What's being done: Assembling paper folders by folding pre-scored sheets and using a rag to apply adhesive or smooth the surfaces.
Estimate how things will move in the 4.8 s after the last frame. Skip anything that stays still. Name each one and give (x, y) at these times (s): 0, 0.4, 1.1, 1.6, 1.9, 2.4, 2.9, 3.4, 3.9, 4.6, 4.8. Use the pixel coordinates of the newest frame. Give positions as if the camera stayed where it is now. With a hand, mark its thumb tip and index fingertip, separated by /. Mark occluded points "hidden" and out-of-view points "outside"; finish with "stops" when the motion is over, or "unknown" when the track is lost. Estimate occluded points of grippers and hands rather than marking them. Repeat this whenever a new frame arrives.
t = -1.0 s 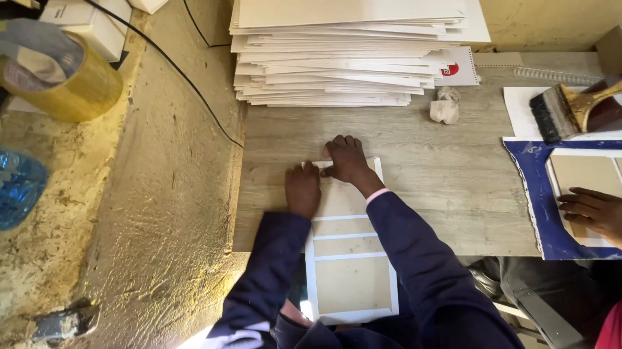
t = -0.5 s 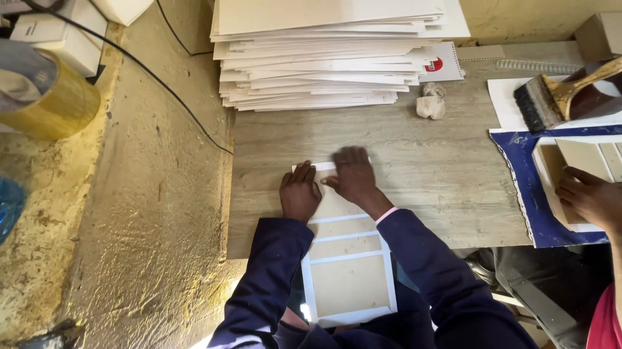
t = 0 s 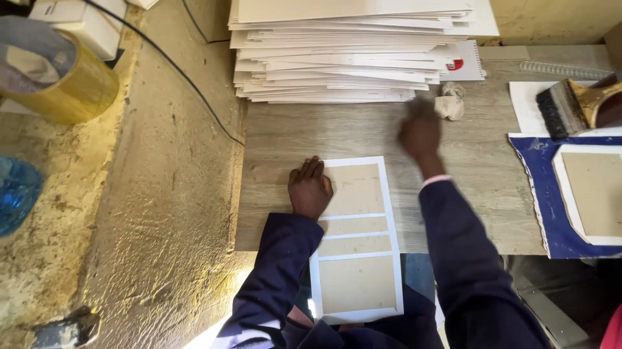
white paper-covered cardboard folder: (356, 236) (353, 235) (353, 235) (353, 236) (358, 245) (319, 131) (352, 177) (345, 169) (342, 167) (344, 167) (346, 169)
crumpled white rag: (450, 103) (450, 103) (328, 140) (450, 157) (448, 158) (453, 160) (437, 173) (362, 121) (361, 171) (345, 169) (333, 128)
left hand: (322, 174)/(324, 163) (318, 176)/(321, 166) (318, 175)/(321, 166) (299, 254)/(302, 269) (312, 235)/(318, 245) (339, 202)/(311, 153) (336, 196)/(326, 177) (333, 180)/(320, 160) (329, 177)/(319, 157) (316, 180)/(307, 156) (307, 177)/(304, 157)
right hand: (404, 119)/(408, 103) (347, 143)/(347, 141) (327, 164)/(323, 162) (433, 170)/(439, 168) (431, 170)/(436, 166) (432, 170)/(439, 168) (423, 174)/(426, 170) (360, 142)/(356, 134) (360, 198)/(354, 194) (340, 192)/(337, 191) (310, 139)/(315, 136)

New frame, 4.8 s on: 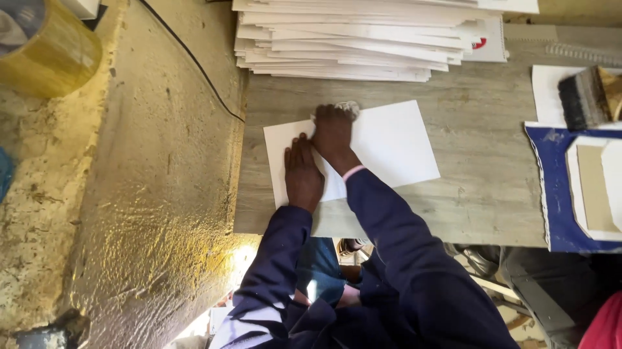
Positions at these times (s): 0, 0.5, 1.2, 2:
crumpled white rag: (340, 111) (394, 154) (345, 141) (397, 127)
left hand: (309, 161)/(307, 140) (309, 159)/(309, 139) (311, 159)/(310, 142) (347, 173)/(336, 151)
right hand: (314, 120)/(320, 118) (376, 162)/(379, 157) (328, 154)/(331, 150) (378, 135)/(387, 129)

